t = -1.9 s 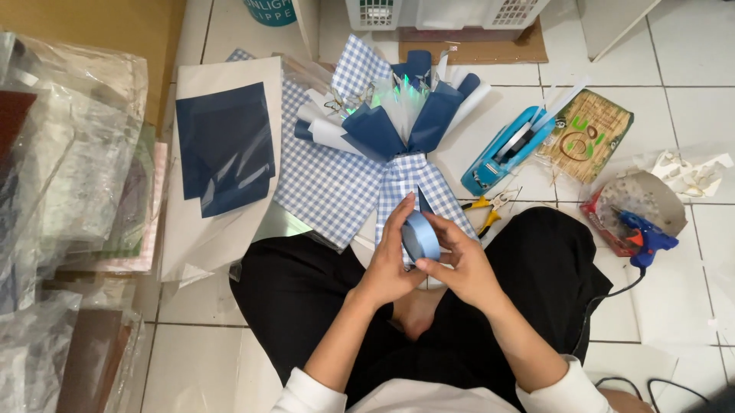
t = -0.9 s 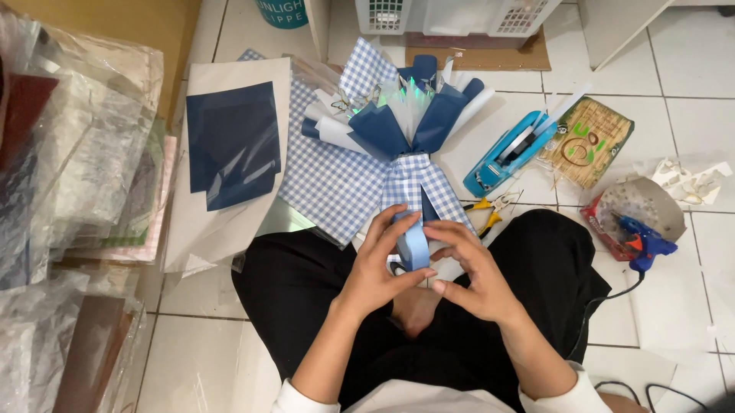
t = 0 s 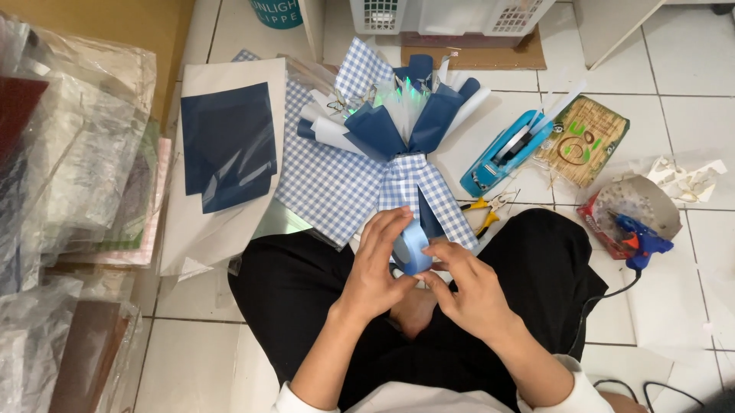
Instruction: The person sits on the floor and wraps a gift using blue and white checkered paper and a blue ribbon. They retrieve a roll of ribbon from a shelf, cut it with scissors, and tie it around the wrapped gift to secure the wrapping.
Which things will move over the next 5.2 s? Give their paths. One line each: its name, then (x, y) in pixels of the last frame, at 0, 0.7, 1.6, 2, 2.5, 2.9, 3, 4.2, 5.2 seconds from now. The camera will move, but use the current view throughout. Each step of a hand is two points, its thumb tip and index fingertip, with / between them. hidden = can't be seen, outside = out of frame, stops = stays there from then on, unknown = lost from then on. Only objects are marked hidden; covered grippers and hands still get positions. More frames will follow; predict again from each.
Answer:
light blue ribbon roll: (411, 248) (411, 242) (473, 164) (464, 154) (459, 179) (479, 186) (470, 184) hidden (445, 189)
bouquet wrapped in navy and checkered paper: (405, 153) (405, 153) (405, 153) (405, 153) (405, 153) (405, 153) (405, 153) (394, 160) (392, 173)
left hand: (423, 266)/(412, 215) (421, 265)/(411, 211) (479, 181)/(472, 138) (484, 167)/(462, 136) (474, 186)/(462, 170) (456, 181)/(448, 197) (459, 182)/(455, 199) (377, 170)/(385, 178) (183, 138)/(176, 124)
right hand: (422, 271)/(425, 246) (426, 258)/(430, 245) (493, 208)/(491, 218) (524, 176)/(521, 178) (490, 170)/(508, 154) (499, 198)/(501, 177) (480, 177)/(463, 175) (425, 182)/(421, 172) (488, 145)/(483, 134)

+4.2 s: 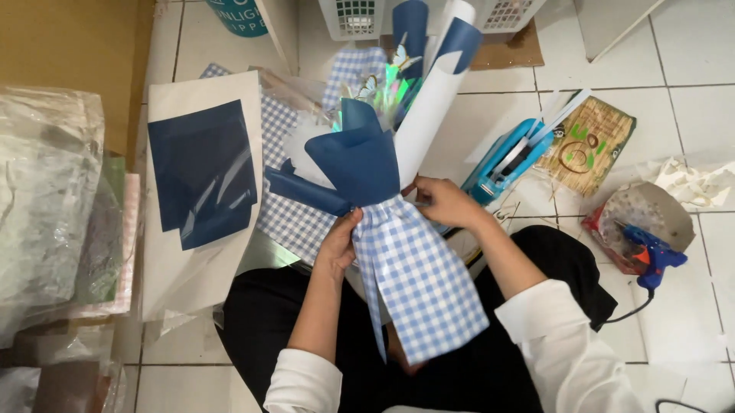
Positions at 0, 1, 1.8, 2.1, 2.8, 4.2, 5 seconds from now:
black-handled scissors: (405, 296) (405, 296) hidden hidden (420, 336) (491, 240) (504, 239)
length of light blue ribbon: hidden (293, 214) (422, 174) (386, 160) (367, 150) (409, 192) (410, 217)
left hand: (361, 201)/(370, 207) (110, 235)/(101, 216) (412, 172)/(407, 176) (369, 161)/(388, 163) (346, 145)/(342, 173) (442, 212)/(421, 160) (416, 216)/(413, 241)
right hand: (414, 211)/(410, 198) (481, 162)/(476, 149) (406, 301)/(401, 295) (410, 302)/(395, 277) (440, 359)/(426, 323) (492, 284)/(469, 230) (542, 276)/(467, 239)

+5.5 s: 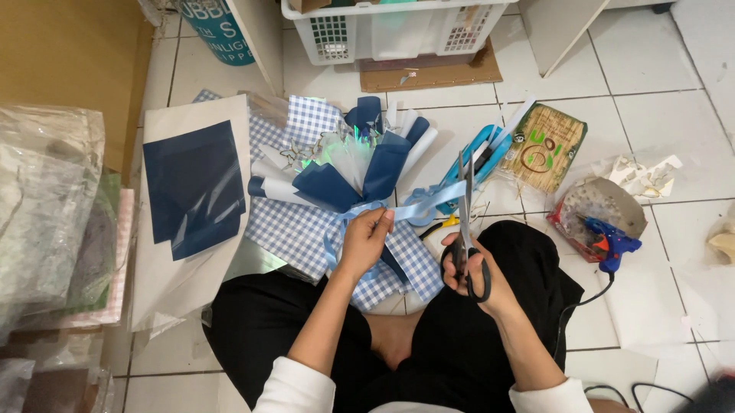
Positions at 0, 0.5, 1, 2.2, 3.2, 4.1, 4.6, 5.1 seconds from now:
black-handled scissors: (465, 233) (479, 233) (484, 197) (479, 213) stops
length of light blue ribbon: (379, 211) (375, 216) (394, 149) (333, 194) (288, 236) (171, 154) (317, 228) (307, 223)
left hand: (392, 211)/(390, 234) (404, 228)/(397, 247) (407, 153)/(411, 147) (229, 166)/(208, 130) (121, 70)/(166, 106) outside (256, 123)/(271, 140) (233, 130)/(249, 144)
right hand: (480, 251)/(443, 244) (493, 234)/(461, 239) (464, 189)/(475, 179) (512, 91)/(501, 93) (319, 162)/(317, 165) outside (353, 197)/(358, 203) (331, 189)/(335, 193)

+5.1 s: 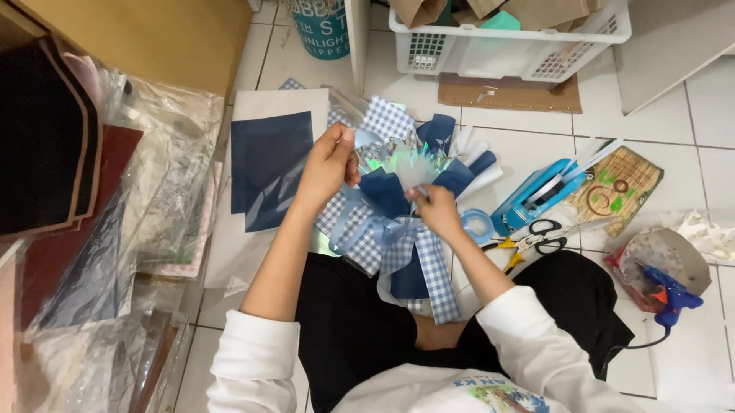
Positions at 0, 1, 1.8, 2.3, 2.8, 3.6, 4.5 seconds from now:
length of light blue ribbon: (388, 224) (439, 151) (422, 163) (484, 114) (452, 161) (417, 218) (419, 219)
left hand: (350, 135)/(361, 149) (451, 117)/(468, 111) (452, 117)/(487, 90) (394, 75)/(411, 84) (206, 145)/(209, 137) (366, 227)/(359, 211) (399, 223)/(395, 221)
right hand: (409, 194)/(410, 198) (468, 200)/(461, 170) (469, 102)/(467, 111) (556, 69)/(564, 43) (690, 123)/(704, 107) (479, 219)/(483, 203) (451, 223)/(447, 220)

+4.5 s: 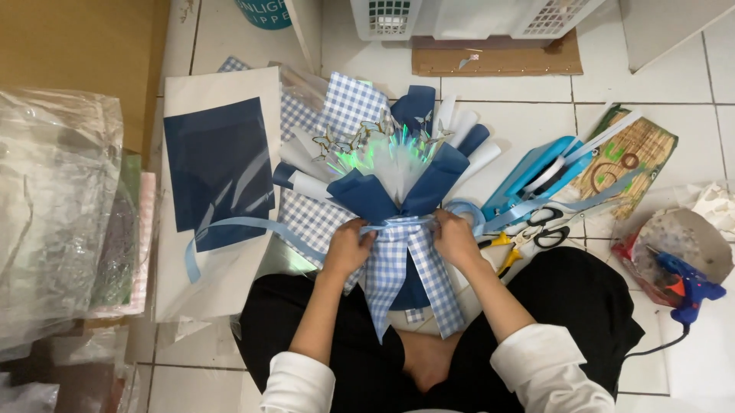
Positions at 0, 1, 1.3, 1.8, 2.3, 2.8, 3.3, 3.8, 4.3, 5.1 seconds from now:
length of light blue ribbon: (400, 224) (425, 218) (424, 214) (415, 225) (430, 221) (412, 240) (406, 232) (404, 237) (400, 226) (393, 229)
left hand: (375, 233)/(371, 229) (425, 221)/(424, 228) (415, 216)/(414, 231) (411, 215)/(428, 219) (424, 230)/(421, 221) (417, 230)/(420, 230) (411, 233)/(411, 227) (396, 238)/(402, 236) (393, 229)/(392, 231) (343, 230)/(347, 244)
right hand: (437, 225)/(432, 220) (428, 213)/(433, 226) (434, 208)/(443, 221) (428, 217)/(413, 204) (571, 235)/(565, 239) (485, 257)/(483, 243) (415, 229)/(409, 227) (405, 223)/(409, 233) (607, 157)/(591, 171) (604, 233)/(593, 245)

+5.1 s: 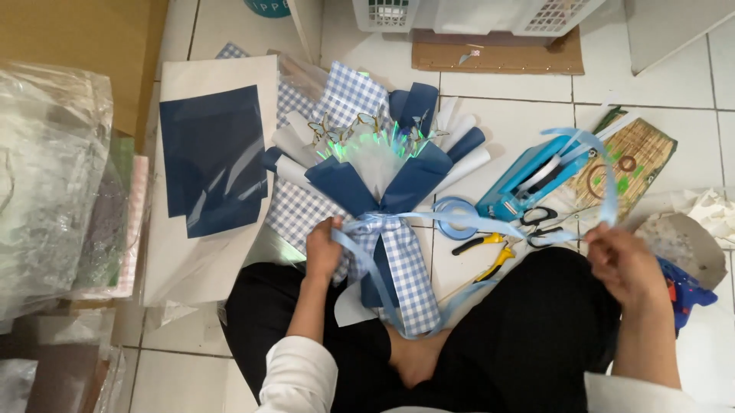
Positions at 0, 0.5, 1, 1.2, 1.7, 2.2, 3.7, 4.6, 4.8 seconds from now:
bouquet wrapped in navy and checkered paper: (380, 206) (380, 206) (380, 206) (380, 206) (380, 206) (380, 206) (380, 206) (380, 206) (396, 198)
left hand: (335, 217)/(339, 232) (350, 225)/(344, 214) (379, 217)/(372, 225) (379, 207)/(382, 213) (368, 209)/(381, 204) (379, 211)/(378, 204) (359, 220)/(356, 209) (376, 218)/(373, 217) (362, 216)/(364, 218)
right hand: (597, 230)/(584, 241) (425, 218)/(429, 210) (431, 214)/(428, 229) (425, 217)/(423, 221) (386, 215)/(382, 202) (387, 207)/(387, 207) (392, 219)/(390, 221) (399, 214)/(397, 217) (431, 205)/(427, 208)

